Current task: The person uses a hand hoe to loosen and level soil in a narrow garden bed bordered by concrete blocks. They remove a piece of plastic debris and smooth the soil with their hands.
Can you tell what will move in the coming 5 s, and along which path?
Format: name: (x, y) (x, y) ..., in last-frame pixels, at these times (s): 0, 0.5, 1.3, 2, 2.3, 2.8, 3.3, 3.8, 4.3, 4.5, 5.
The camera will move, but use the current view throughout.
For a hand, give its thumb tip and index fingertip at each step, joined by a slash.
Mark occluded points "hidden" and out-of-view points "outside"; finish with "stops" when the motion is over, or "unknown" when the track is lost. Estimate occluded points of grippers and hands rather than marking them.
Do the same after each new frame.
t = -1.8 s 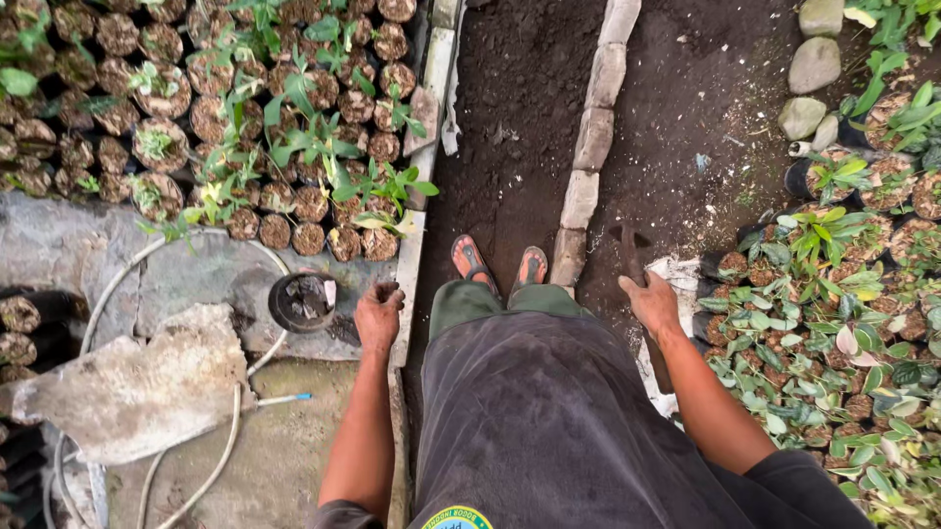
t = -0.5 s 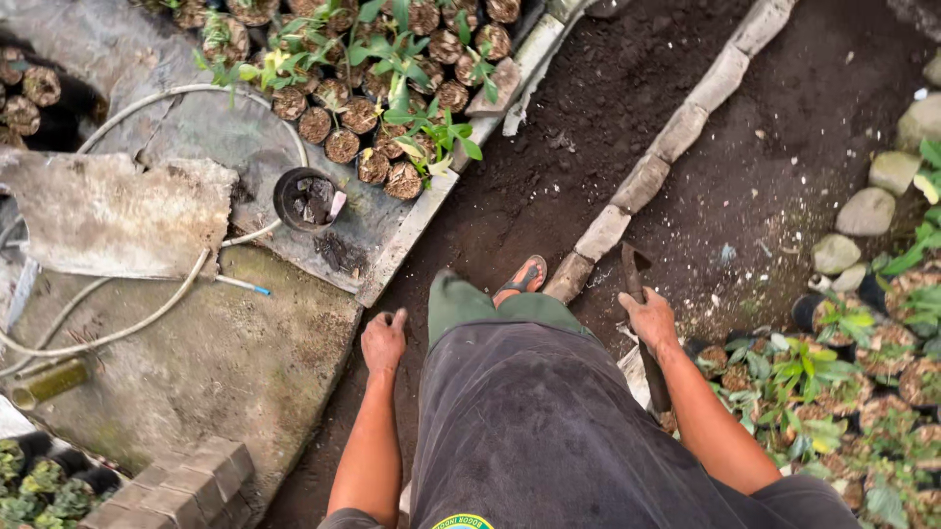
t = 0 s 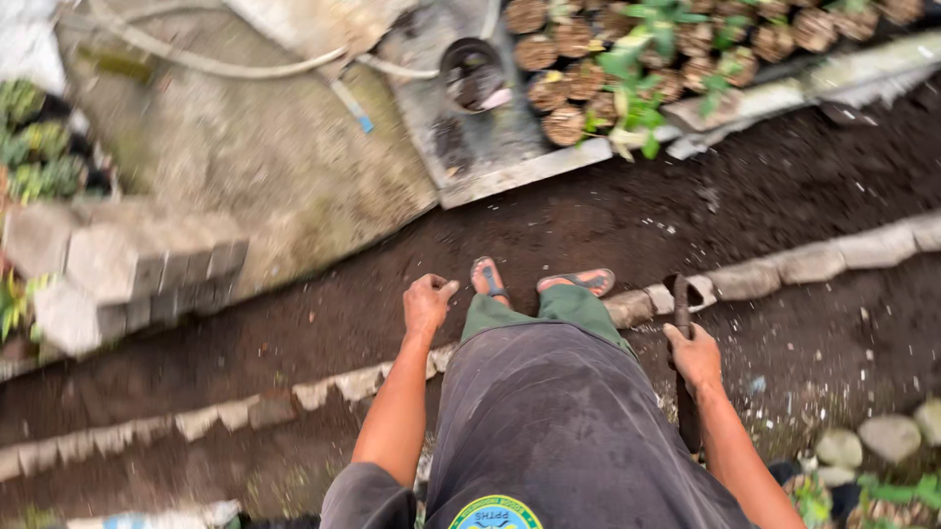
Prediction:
short wooden-handled hand hoe: (684, 345) (606, 275) (633, 220) (479, 170) (495, 180) (431, 216) (358, 233) (304, 256) (315, 330) (302, 357) (311, 387)
left hand: (452, 281)/(447, 281) (383, 356)/(382, 346) (409, 337)/(405, 334) (337, 329)/(338, 331) (383, 357)/(375, 355) (375, 396)/(377, 402) (356, 401)/(362, 398) (343, 375)/(362, 370) (408, 395)/(401, 395) (418, 399)/(412, 401) (349, 423)/(350, 407)
right hand: (664, 322)/(670, 334) (583, 273)/(597, 265) (606, 225)/(622, 216) (467, 184)/(481, 179) (484, 195)/(499, 185) (429, 232)/(441, 217) (359, 249)/(362, 230) (308, 272)/(311, 255) (324, 335)/(319, 323) (310, 358)/(300, 344) (315, 389)/(307, 389)

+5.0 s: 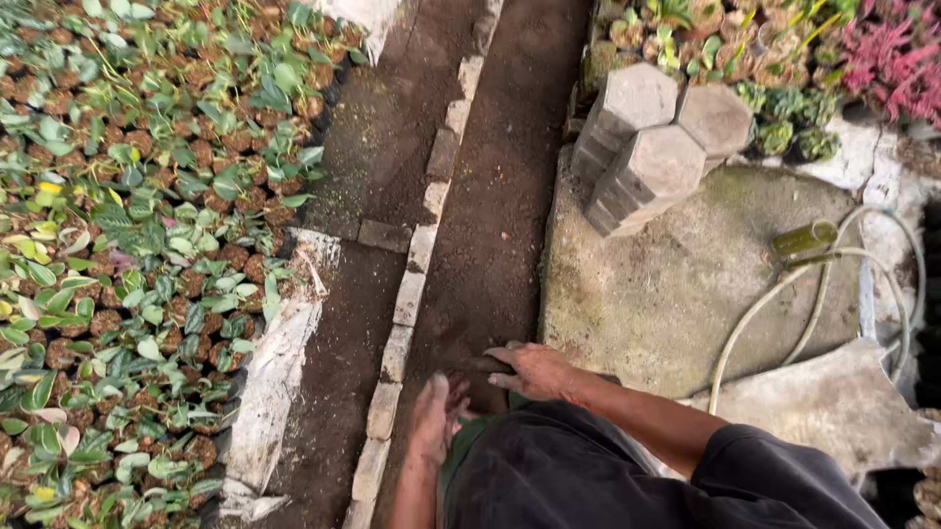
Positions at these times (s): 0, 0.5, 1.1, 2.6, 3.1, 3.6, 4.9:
short wooden-handled hand hoe: (493, 367) (385, 408) (388, 420) (392, 339) (379, 313) (366, 252) (466, 148)
left hand: (440, 376)/(449, 370) (351, 413)/(357, 404) (347, 437)/(354, 431) (364, 356)/(361, 351) (358, 327)/(356, 323) (344, 260)/(348, 257) (441, 123)/(447, 130)
right hand: (491, 382)/(489, 351) (511, 340)/(506, 315) (570, 326)/(576, 314) (501, 211)/(502, 202) (493, 200)/(495, 192) (492, 187)/(499, 178) (575, 189)/(582, 191)

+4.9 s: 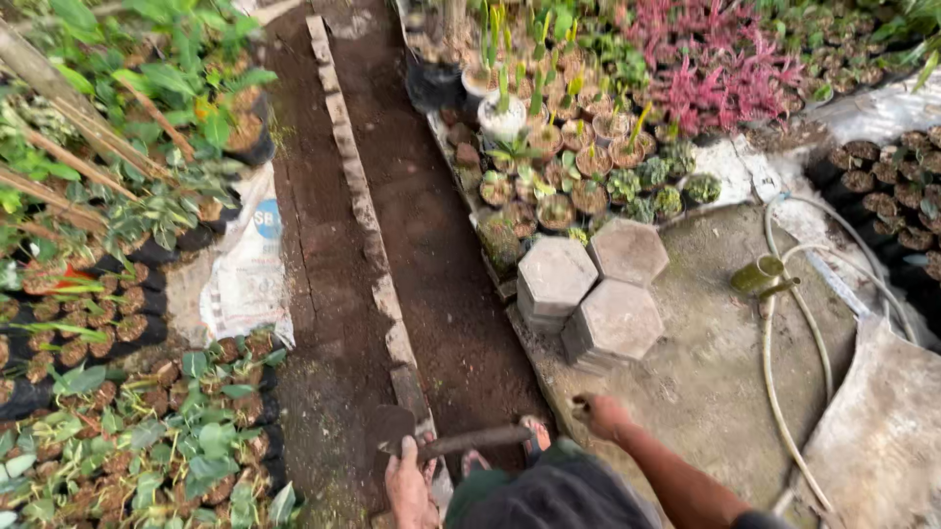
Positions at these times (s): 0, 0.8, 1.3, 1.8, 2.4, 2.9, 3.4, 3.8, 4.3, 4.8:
short wooden-handled hand hoe: (445, 444) (490, 368) (482, 368) (474, 320) (474, 296) (459, 288) (454, 293) (528, 326) (548, 369) outside
left hand: (406, 439)/(416, 437) (444, 360)/(466, 352) (435, 369)/(446, 367) (439, 327)/(441, 320) (427, 279)/(431, 280) (406, 241)/(423, 241) (408, 235)/(425, 237) (487, 260)/(509, 270) (539, 296)/(542, 305) (592, 382)/(591, 377)
right hand: (570, 409)/(572, 396) (539, 382)/(531, 359) (523, 380)/(512, 352) (518, 325)/(509, 302) (508, 307)/(502, 287) (506, 303)/(496, 281) (503, 309)/(494, 284) (560, 357)/(558, 332) (564, 401)/(571, 385) outside

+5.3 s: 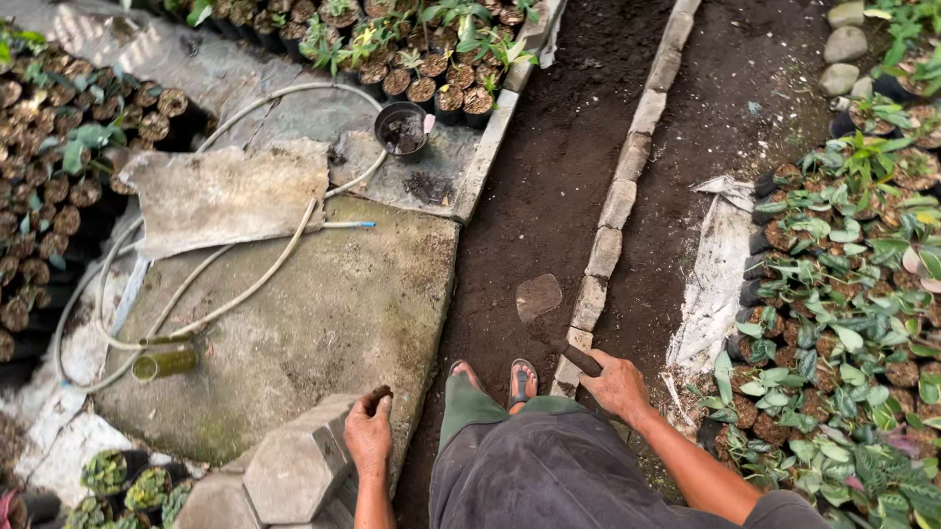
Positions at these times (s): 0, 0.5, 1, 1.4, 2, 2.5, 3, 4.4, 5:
short wooden-handled hand hoe: (568, 347) (605, 304) (665, 228) (705, 181) (800, 50) (890, 5) outside outside outside
left hand: (386, 392)/(380, 390) (442, 273)/(438, 270) (492, 164)/(487, 167) (522, 115)/(515, 117) outside outside outside outside outside
right hand: (582, 377)/(585, 359) (605, 334)/(618, 321) (660, 245)/(672, 241) (693, 194)/(707, 196) (771, 59)/(776, 72) (861, 11)/(867, 21) outside outside outside

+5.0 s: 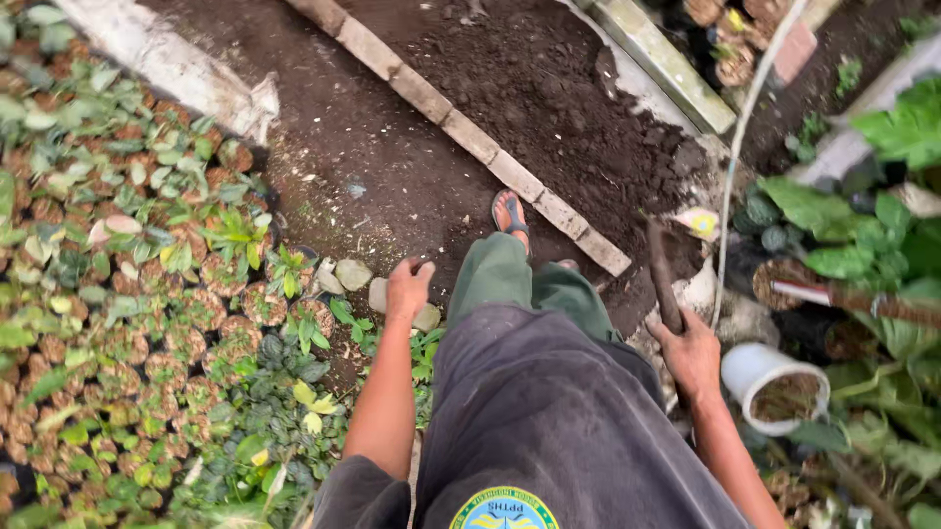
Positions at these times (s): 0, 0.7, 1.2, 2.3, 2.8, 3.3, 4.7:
short wooden-handled hand hoe: (666, 297) (698, 303) (723, 280) (781, 229) (658, 54) (608, 152) (620, 156)
left hand: (429, 266)/(419, 262) (455, 401)/(448, 404) (493, 429)/(496, 437) (609, 354)/(599, 352) (573, 213)/(549, 212) (565, 206)/(546, 204) (564, 207)/(546, 203)
right hand: (653, 325)/(669, 317) (691, 339)/(697, 335) (723, 312)/(725, 307) (779, 287)/(790, 276) (646, 82)/(654, 69) (607, 177)/(607, 168) (634, 188)/(638, 174)

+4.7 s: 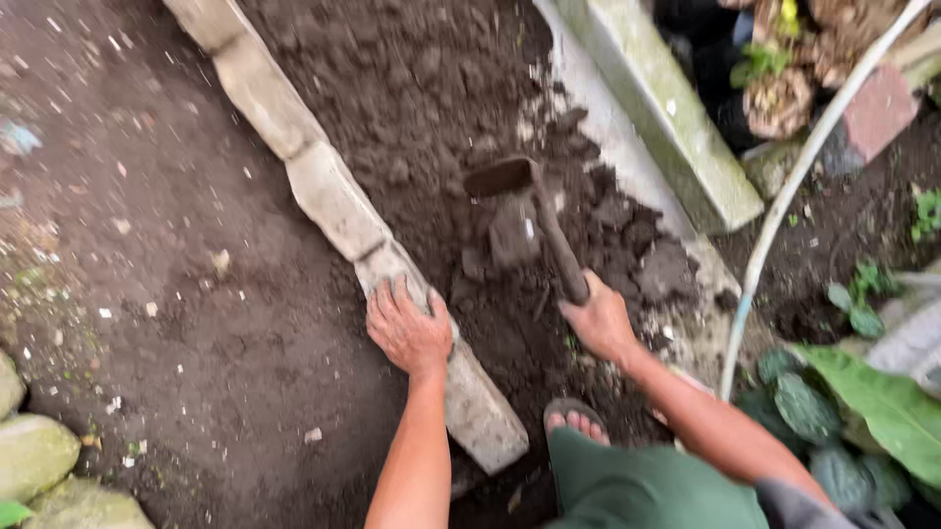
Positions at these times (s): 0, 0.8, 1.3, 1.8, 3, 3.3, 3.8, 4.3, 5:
short wooden-handled hand hoe: (548, 225) (602, 233) (734, 179) (505, 251) (517, 225) (547, 156) (513, 235) (489, 271) (540, 315)
left hand: (431, 294)/(397, 275) (551, 287)/(529, 221) (509, 269)/(462, 222) (486, 313)/(459, 286) (473, 314)/(470, 305) (473, 315)/(468, 306) (443, 313)/(377, 303) (443, 316)/(379, 306) (446, 314)/(392, 297)
right hand: (564, 290)/(576, 268) (585, 306)/(598, 290) (662, 247)/(670, 212) (542, 312)/(550, 281) (535, 280)/(548, 247) (550, 236)/(543, 203) (536, 271)/(554, 266) (535, 305)/(563, 293) (575, 342)/(603, 324)

